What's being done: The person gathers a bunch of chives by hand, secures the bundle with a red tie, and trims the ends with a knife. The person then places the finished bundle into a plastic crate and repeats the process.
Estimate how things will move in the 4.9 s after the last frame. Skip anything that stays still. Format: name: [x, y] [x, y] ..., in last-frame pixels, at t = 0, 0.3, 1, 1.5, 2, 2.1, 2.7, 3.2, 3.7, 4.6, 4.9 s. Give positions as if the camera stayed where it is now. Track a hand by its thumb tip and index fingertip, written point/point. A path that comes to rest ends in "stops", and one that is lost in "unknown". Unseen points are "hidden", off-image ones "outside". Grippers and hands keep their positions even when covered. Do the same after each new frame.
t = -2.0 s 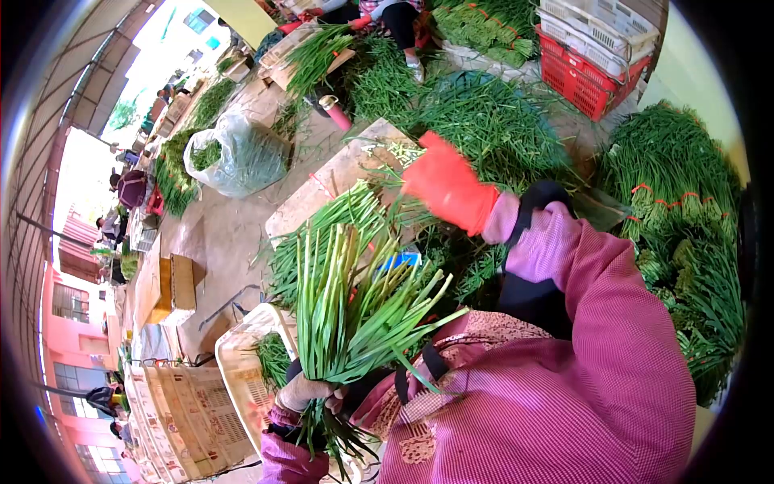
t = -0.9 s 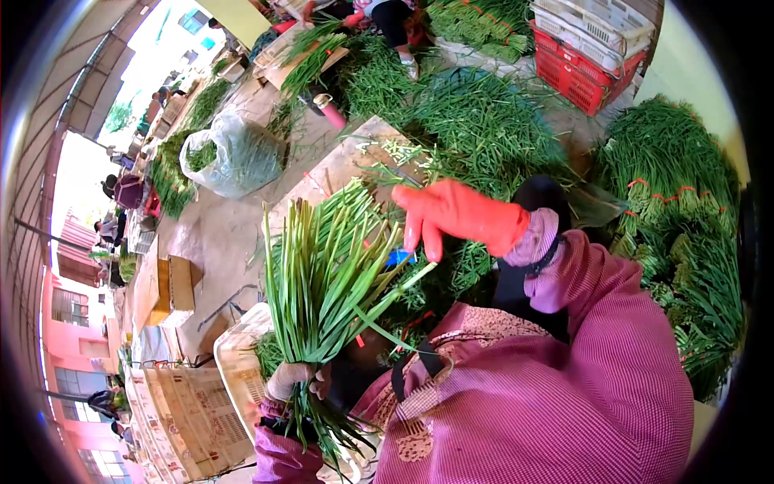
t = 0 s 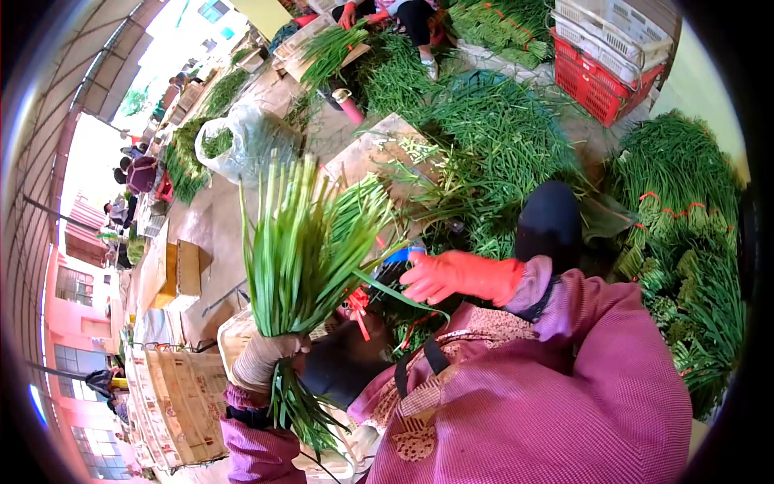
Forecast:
bunch of green chives: [294, 290] [352, 322] [406, 341] [413, 343] [417, 342] [419, 346] [405, 350] [400, 353] [412, 359] [424, 358] [429, 357]
left hand: [304, 337]/[302, 333] [342, 373]/[330, 344] [378, 413]/[366, 365] [393, 337]/[402, 304] [382, 341]/[426, 320] [386, 347]/[420, 315] [387, 337]/[408, 330] [371, 336]/[402, 323] [388, 342]/[404, 329] [407, 352]/[405, 333] [414, 352]/[407, 335]
right hand: [413, 248]/[403, 287] [362, 265]/[338, 287] [396, 287]/[374, 287] [407, 299]/[387, 284] [422, 204]/[393, 213] [411, 216]/[383, 230] [406, 291]/[413, 289] [395, 307]/[399, 294] [417, 322]/[426, 313] [436, 222]/[446, 225] [417, 248]/[425, 243]

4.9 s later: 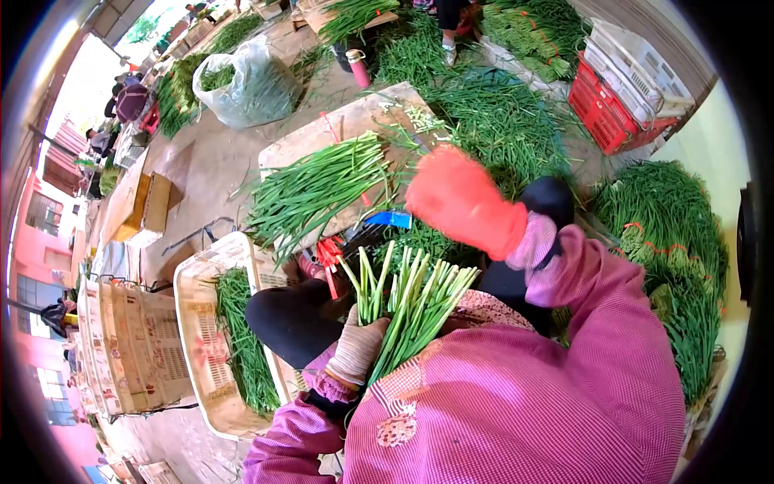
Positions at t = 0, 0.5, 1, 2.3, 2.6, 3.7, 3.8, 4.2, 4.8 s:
bunch of green chives: [404, 324] [402, 329] [405, 332] [383, 317] [386, 309] [407, 318] stops
right hand: [421, 200]/[430, 198] [397, 300]/[400, 293] [403, 294]/[399, 286] [371, 278]/[368, 271] [375, 266]/[379, 269] [398, 281]/[407, 268] [390, 283]/[399, 274] [419, 248]/[420, 252] [388, 286]/[394, 279]

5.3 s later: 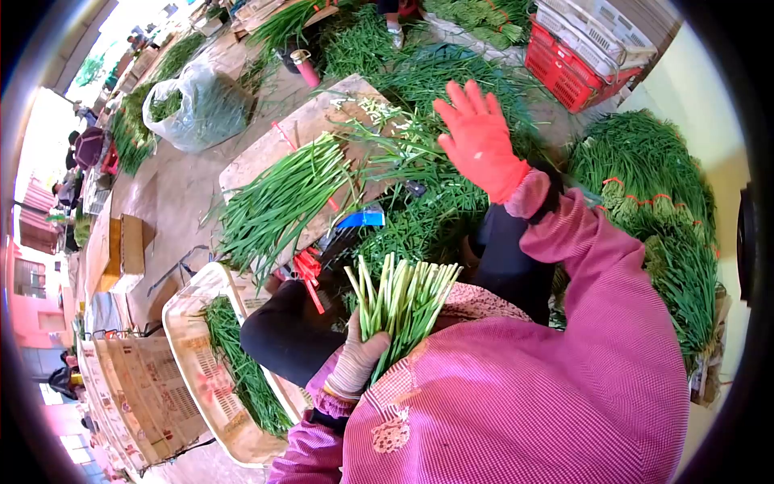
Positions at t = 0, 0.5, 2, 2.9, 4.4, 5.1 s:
bunch of green chives: [398, 317] [386, 328] [387, 323] [395, 317] [396, 327] [394, 329]
left hand: [386, 330]/[372, 297] [368, 328]/[369, 312] [367, 329]/[367, 311] [384, 328]/[379, 310] [381, 328]/[376, 308] [375, 324]/[376, 308]
right hand: [440, 137]/[443, 127] [404, 291]/[412, 280] [422, 190]/[428, 189] [429, 167]/[430, 165] [432, 306]/[419, 298] [420, 324]/[430, 304]

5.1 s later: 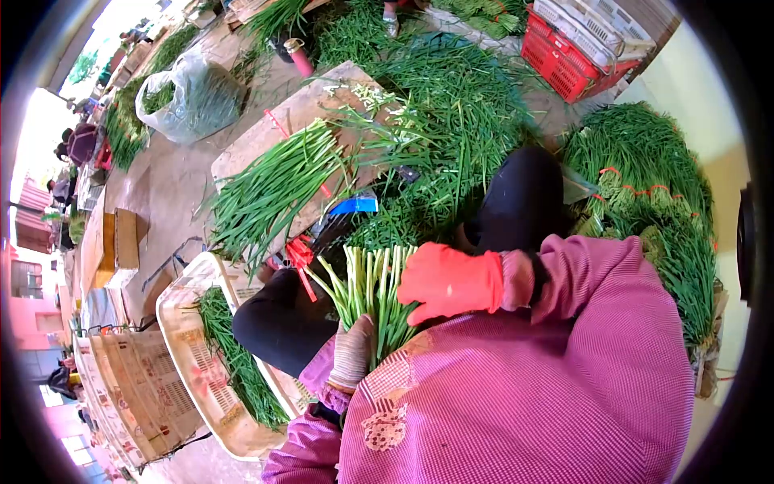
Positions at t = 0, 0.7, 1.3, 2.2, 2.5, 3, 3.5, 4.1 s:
right hand: [414, 311]/[424, 290] [443, 130]/[452, 119] [357, 294]/[373, 276] [385, 231]/[395, 222] [369, 300]/[376, 294] [382, 249]/[389, 238] [376, 298]/[379, 298] [476, 94]/[479, 90]

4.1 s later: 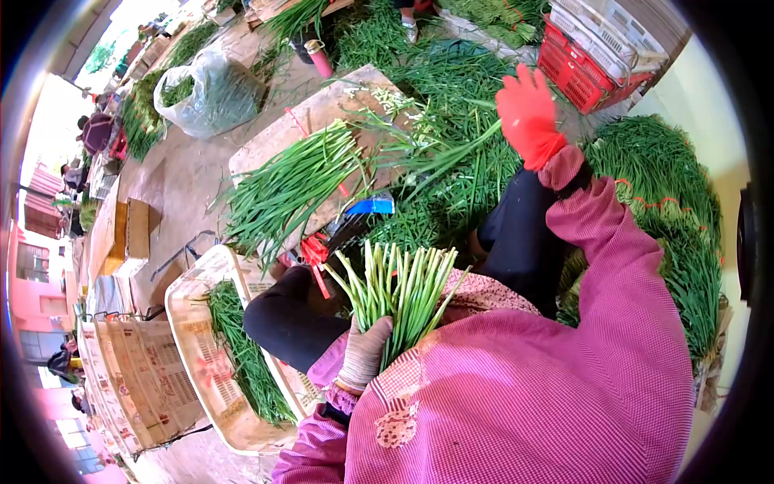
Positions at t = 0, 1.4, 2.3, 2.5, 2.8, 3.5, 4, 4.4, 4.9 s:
bunch of green chives: [399, 312] [401, 310] [388, 303] [386, 311] [371, 309] [379, 316] [386, 318] stops
left hand: [390, 317]/[380, 293] [389, 315]/[383, 294] [407, 325]/[388, 287] [383, 318]/[398, 296] [363, 316]/[392, 295] [357, 324]/[392, 303] [365, 322]/[395, 309] [367, 318]/[397, 299] [370, 317]/[392, 299]
right hand: [495, 102]/[498, 98] [406, 202]/[407, 199] [373, 240]/[390, 254] [388, 164]/[400, 174] [399, 239]/[425, 261] [374, 248]/[368, 222] [382, 218]/[385, 215] [375, 276]/[396, 279] [397, 277]/[408, 287]

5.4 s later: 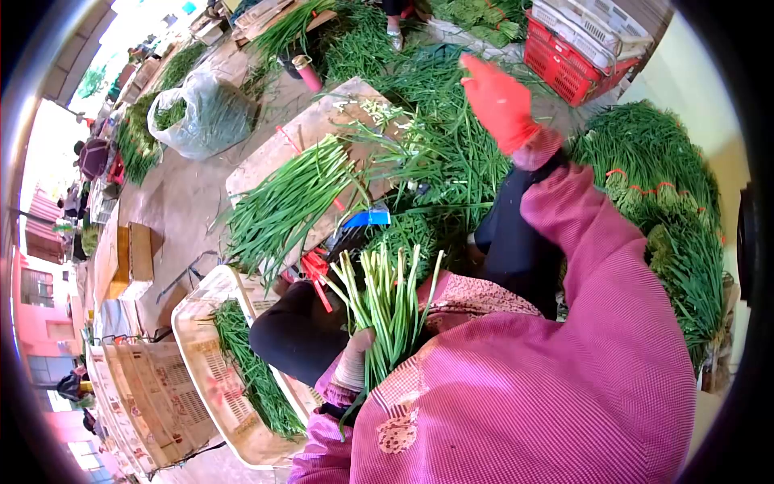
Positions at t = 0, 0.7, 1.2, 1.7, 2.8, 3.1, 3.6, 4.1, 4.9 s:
bunch of green chives: [387, 324] [385, 316] [380, 313] [345, 231] [289, 278] [296, 275] [315, 252] [344, 254] [354, 258]
left hand: [366, 330]/[393, 312] [393, 330]/[384, 294] [364, 319]/[400, 296] [356, 216]/[266, 156] [233, 254]/[231, 235] [244, 251]/[239, 231] [279, 218]/[279, 185] [307, 221]/[319, 192] [333, 233]/[356, 192]
right hand: [453, 86]/[466, 72] [358, 274]/[345, 270] [336, 276]/[317, 278] [244, 132]/[251, 117] [473, 220]/[476, 220] [472, 154]/[476, 155] [394, 148]/[383, 157] [365, 217]/[366, 232] [343, 52]/[341, 21]

